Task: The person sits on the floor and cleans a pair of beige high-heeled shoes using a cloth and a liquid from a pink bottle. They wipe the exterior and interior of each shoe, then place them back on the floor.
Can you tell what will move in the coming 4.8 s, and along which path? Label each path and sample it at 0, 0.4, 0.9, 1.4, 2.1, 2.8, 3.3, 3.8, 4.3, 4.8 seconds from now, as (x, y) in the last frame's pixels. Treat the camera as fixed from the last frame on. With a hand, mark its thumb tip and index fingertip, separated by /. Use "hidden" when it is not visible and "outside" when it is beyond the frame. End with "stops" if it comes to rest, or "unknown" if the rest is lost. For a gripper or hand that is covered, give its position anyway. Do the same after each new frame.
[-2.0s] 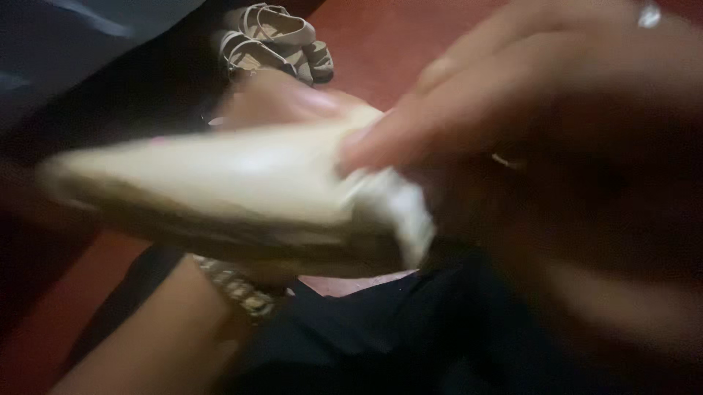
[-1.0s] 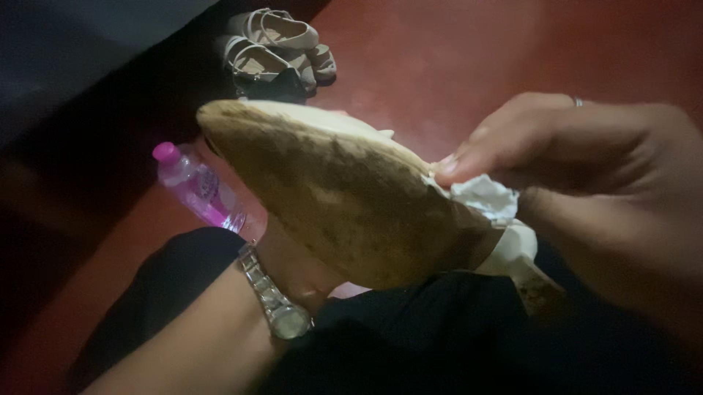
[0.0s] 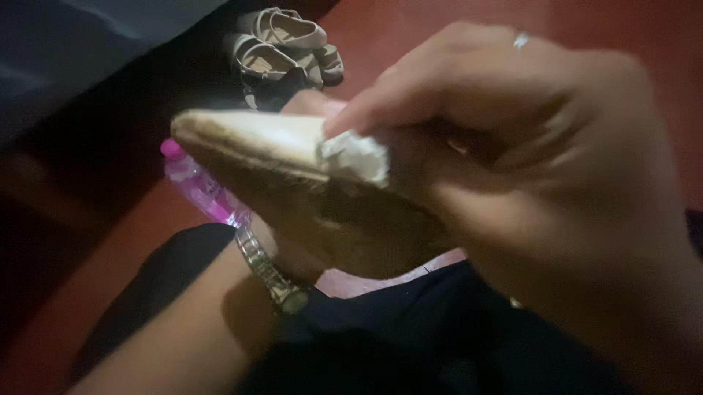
beige slingback high-heeled shoe: (330, 197) (268, 158) (335, 217) (341, 255) (327, 209) (251, 57) (383, 144) (402, 192) (367, 185) (366, 198)
small crumpled white cloth: (355, 157) (426, 148) (429, 163) (418, 204) (353, 127) outside (436, 52) (448, 121) (397, 182) (414, 179)
left hand: (329, 109)/(387, 158) (334, 107)/(388, 157) (360, 126)/(402, 186) (331, 169)/(385, 232) (309, 156)/(362, 203) (251, 52)/(322, 90) (371, 65)/(430, 83) (325, 105)/(413, 123) (264, 138)/(345, 132) (304, 157)/(356, 157)
right hand: (395, 152)/(377, 140) (434, 142)/(416, 134) (452, 133)/(408, 142) (429, 201)/(413, 178) (369, 144)/(362, 137) outside (458, 37)/(438, 50) (452, 120)/(443, 121) (395, 189)/(394, 178) (416, 183)/(414, 176)

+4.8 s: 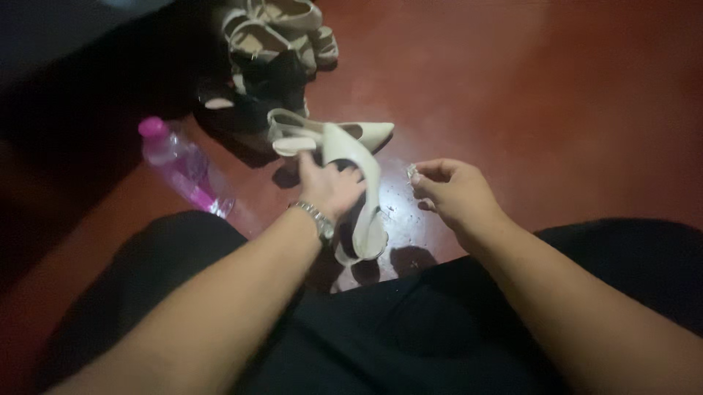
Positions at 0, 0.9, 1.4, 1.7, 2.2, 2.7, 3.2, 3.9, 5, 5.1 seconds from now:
beige slingback high-heeled shoe: (360, 192) (361, 220) (362, 232) (363, 243) (363, 246) (365, 244) (371, 240) (367, 244) (361, 234) (358, 242)
small crumpled white cloth: (413, 176) (365, 231) (364, 236) (364, 239) (358, 224) (359, 238) (360, 252) (359, 245) hidden hidden
left hand: (299, 144)/(352, 148) (341, 203)/(344, 196) (348, 226)/(355, 184) (356, 231)/(374, 193) (358, 219)/(376, 192) (358, 213)/(374, 192) (359, 214)/(374, 194) (352, 215)/(363, 190) (350, 210)/(362, 185) (352, 215)/(363, 188)
right hand: (416, 180)/(414, 173) (372, 234)/(368, 228) (367, 226)/(369, 223) (368, 255)/(368, 247) (358, 227)/(361, 225) (356, 240)/(360, 242) (361, 251)/(367, 251) (357, 248)/(358, 248) (355, 258)/(354, 253) (358, 242)/(356, 237)

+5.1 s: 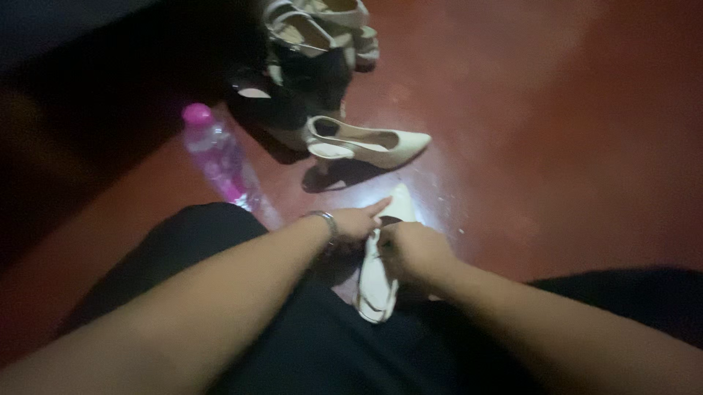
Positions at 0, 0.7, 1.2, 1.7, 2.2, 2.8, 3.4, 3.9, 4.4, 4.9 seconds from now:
beige slingback high-heeled shoe: (379, 252) (383, 250) (385, 250) (411, 240) (398, 227) (383, 213) (379, 213) (384, 218) (427, 111) (449, 112)
beige slingback high-heeled shoe: (366, 144) (366, 144) (366, 144) (366, 144) (366, 144) (366, 144) (374, 143) (370, 170) (397, 131) (415, 88)
small crumpled white cloth: hidden hidden (549, 162) (535, 171) (527, 179) (513, 183) (508, 185) (511, 180) (548, 173) (547, 173)
left hand: (378, 225)/(391, 197) (377, 223)/(387, 196) (395, 248)/(366, 209) (426, 306)/(393, 266) (377, 258)/(372, 243) (344, 220)/(339, 211) (351, 202)/(359, 138) (353, 195)/(353, 185) (393, 137)/(394, 131) (410, 107)/(406, 99)
right hand: (388, 257)/(385, 251) (398, 277)/(390, 271) (558, 169)/(528, 164) (564, 158)/(534, 167) (559, 166)/(532, 174) (540, 169)/(520, 178) (534, 172)/(515, 182) (539, 170)/(519, 178) (576, 168)/(551, 167) (576, 168)/(551, 168)

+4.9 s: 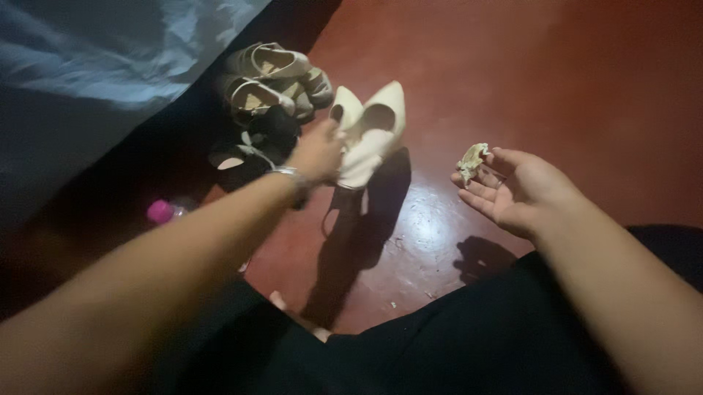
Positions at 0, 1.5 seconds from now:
beige slingback high-heeled shoe: (373, 132) (466, 128)
beige slingback high-heeled shoe: (344, 118) (423, 125)
left hand: (339, 139)/(338, 131) (262, 163)/(240, 162)

